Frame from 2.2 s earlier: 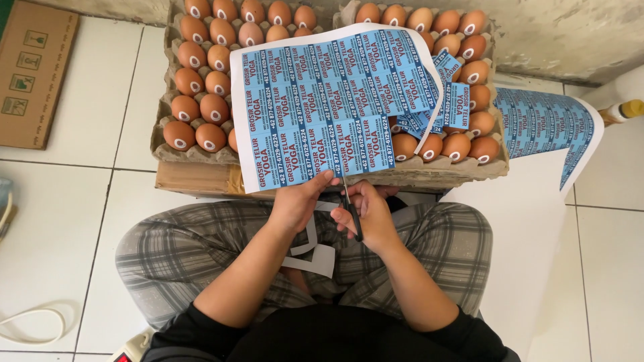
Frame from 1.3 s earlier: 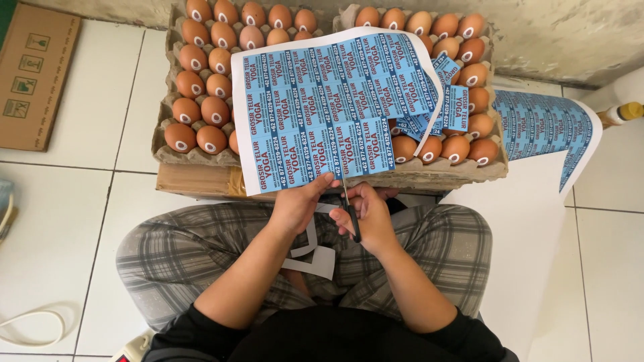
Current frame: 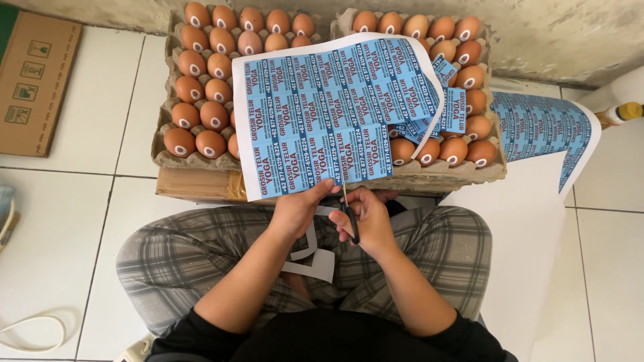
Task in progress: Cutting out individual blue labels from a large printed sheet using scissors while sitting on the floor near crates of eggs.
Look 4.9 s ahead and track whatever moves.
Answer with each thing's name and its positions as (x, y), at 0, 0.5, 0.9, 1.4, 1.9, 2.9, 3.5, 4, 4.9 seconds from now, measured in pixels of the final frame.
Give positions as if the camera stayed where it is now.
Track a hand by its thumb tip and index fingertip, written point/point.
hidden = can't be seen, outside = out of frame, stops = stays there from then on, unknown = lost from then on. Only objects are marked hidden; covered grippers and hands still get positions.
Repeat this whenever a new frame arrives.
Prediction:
black-handled scissors: (348, 209) (348, 208) (347, 208) (348, 204) (348, 203) (346, 199) (348, 196) stops
right hand: (329, 214)/(341, 203) (330, 211)/(342, 202) (329, 211)/(341, 203) (331, 208)/(342, 199) (330, 207)/(342, 199) (331, 202)/(342, 198) (330, 199)/(340, 201) stops

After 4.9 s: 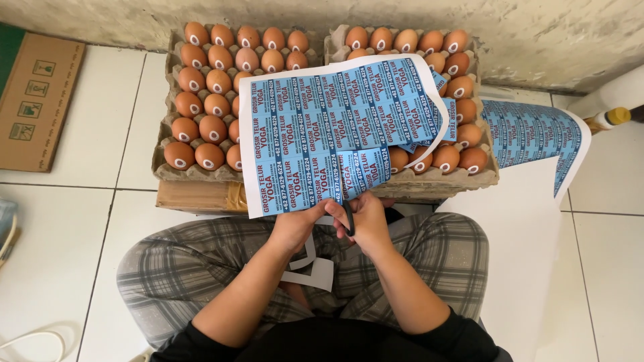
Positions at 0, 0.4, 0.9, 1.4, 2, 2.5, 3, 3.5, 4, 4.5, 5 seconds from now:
black-handled scissors: (346, 202) (347, 201) (346, 200) (349, 199) (382, 201) (389, 209) (402, 211) (398, 222) (438, 195) (425, 190) (427, 201)
large sheet of blue labels: (332, 127) (333, 127) (333, 126) (326, 123) (315, 114) stops
blue printed label: (352, 174) (353, 174) (353, 174) (351, 169) (361, 171) (368, 177) (383, 179) (377, 189) (359, 187) (361, 184) (354, 187)
blue printed label: (376, 167) (376, 167) (376, 168) (378, 161) (384, 153) (390, 159) (406, 162) (400, 171) (389, 183) (392, 186) (385, 190)
left hand: (331, 200)/(326, 188) (334, 199)/(328, 187) (335, 198)/(328, 185) (323, 202)/(320, 192) (330, 223)/(332, 219) outside outside (388, 209)/(376, 203) (370, 193)/(366, 187) (363, 199)/(356, 152) (352, 201)/(355, 174)
right hand: (327, 204)/(341, 205) (328, 201)/(342, 204) (327, 201)/(341, 206) (332, 198)/(341, 208) (367, 196)/(375, 195) (374, 202)/(382, 200) (388, 206)/(395, 203) (383, 218)/(383, 212) (402, 198)/(423, 175) (385, 189)/(409, 170) (389, 194)/(415, 175)

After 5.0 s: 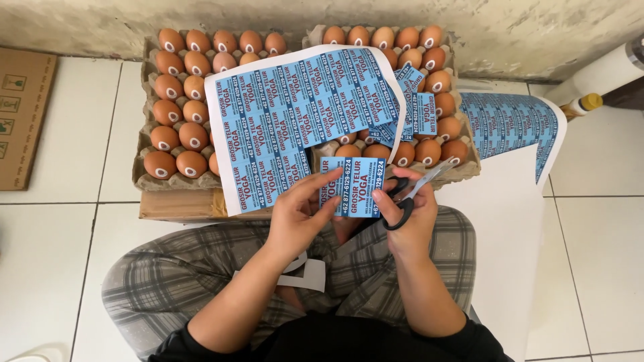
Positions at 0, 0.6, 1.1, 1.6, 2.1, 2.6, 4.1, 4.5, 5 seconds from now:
black-handled scissors: (410, 195) (408, 198) (353, 213) (341, 220) (344, 220) (343, 219) stops
blue printed label: (337, 186) (329, 183) (307, 158) (315, 166) (319, 169) (319, 169) (317, 170) (317, 171) (319, 176)
blue printed label: (368, 187) (361, 181) (331, 145) (343, 159) (347, 163) (346, 162) (343, 162) (343, 163) (346, 168)
left hand: (336, 200)/(336, 172) (331, 199)/(328, 170) (312, 178)/(295, 144) (324, 192)/(308, 151) (323, 196)/(310, 153) (322, 194)/(310, 154) (317, 175)/(319, 143) (318, 177)/(319, 145) (321, 183)/(324, 150)
right hand: (372, 190)/(397, 171) (376, 198)/(393, 179) (336, 227)/(347, 204) (324, 238)/(333, 212) (326, 235)/(336, 211) (326, 231)/(337, 211) (328, 226)/(335, 209) stops

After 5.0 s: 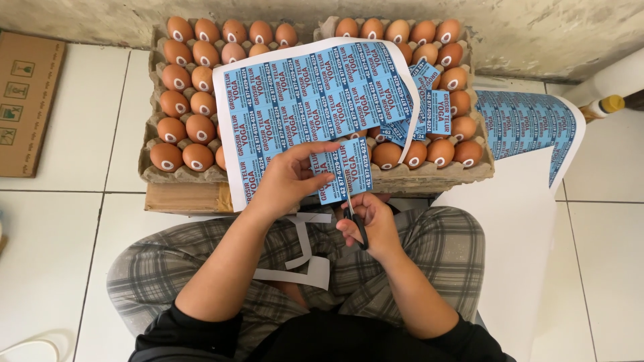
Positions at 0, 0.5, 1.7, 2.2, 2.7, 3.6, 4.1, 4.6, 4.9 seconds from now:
black-handled scissors: (352, 213) (352, 212) (357, 210) (357, 210) (359, 210) (361, 210) stops
blue printed label: (328, 175) (331, 179) (338, 186) (339, 188) (340, 190) (345, 194) (345, 190) (354, 197) (353, 197)
blue printed label: (356, 167) (358, 170) (367, 177) (366, 178) (367, 181) (369, 184) (371, 184) stops
left hand: (330, 182)/(334, 148) (335, 185)/(339, 152) (344, 190)/(349, 157) (342, 194)/(345, 153) (344, 196)/(349, 158) (346, 201)/(350, 158) (347, 184)/(352, 154) (352, 178)/(354, 162) (353, 178)/(353, 161)
right hand: (335, 224)/(343, 209) (336, 222)/(345, 207) (336, 218)/(353, 208) (336, 221)/(350, 208) (337, 220)/(352, 208) (339, 219)/(354, 206) (343, 219)/(357, 208) stops

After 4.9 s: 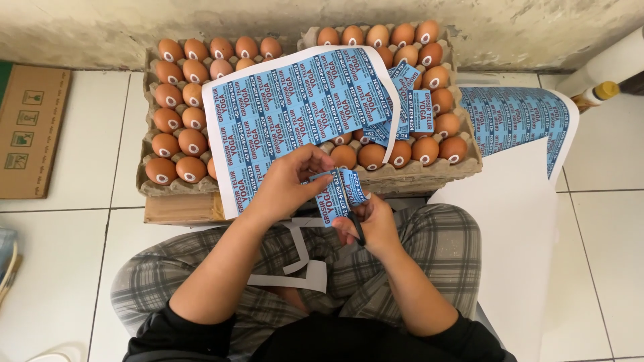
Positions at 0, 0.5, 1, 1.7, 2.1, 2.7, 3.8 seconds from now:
black-handled scissors: (350, 211) (349, 213) (352, 216) (425, 156) (450, 156) (435, 149) (414, 159)
blue printed label: (330, 198) (327, 201) (327, 183) (346, 184) (353, 163) (370, 129) (365, 138)
blue printed label: (352, 187) (349, 188) (347, 166) (369, 145) (388, 143) (378, 157) (361, 196)
left hand: (331, 179)/(330, 163) (334, 175)/(342, 168) (327, 156)/(330, 149) (335, 150)/(333, 134) (335, 131)/(341, 117) (370, 115)/(377, 104) (351, 199)/(358, 194)
right hand: (330, 222)/(345, 208) (328, 223)/(341, 209) (337, 232)/(342, 209) (391, 155)/(410, 139) (413, 154)/(436, 137) (404, 162)/(416, 139) (382, 160)/(394, 142)

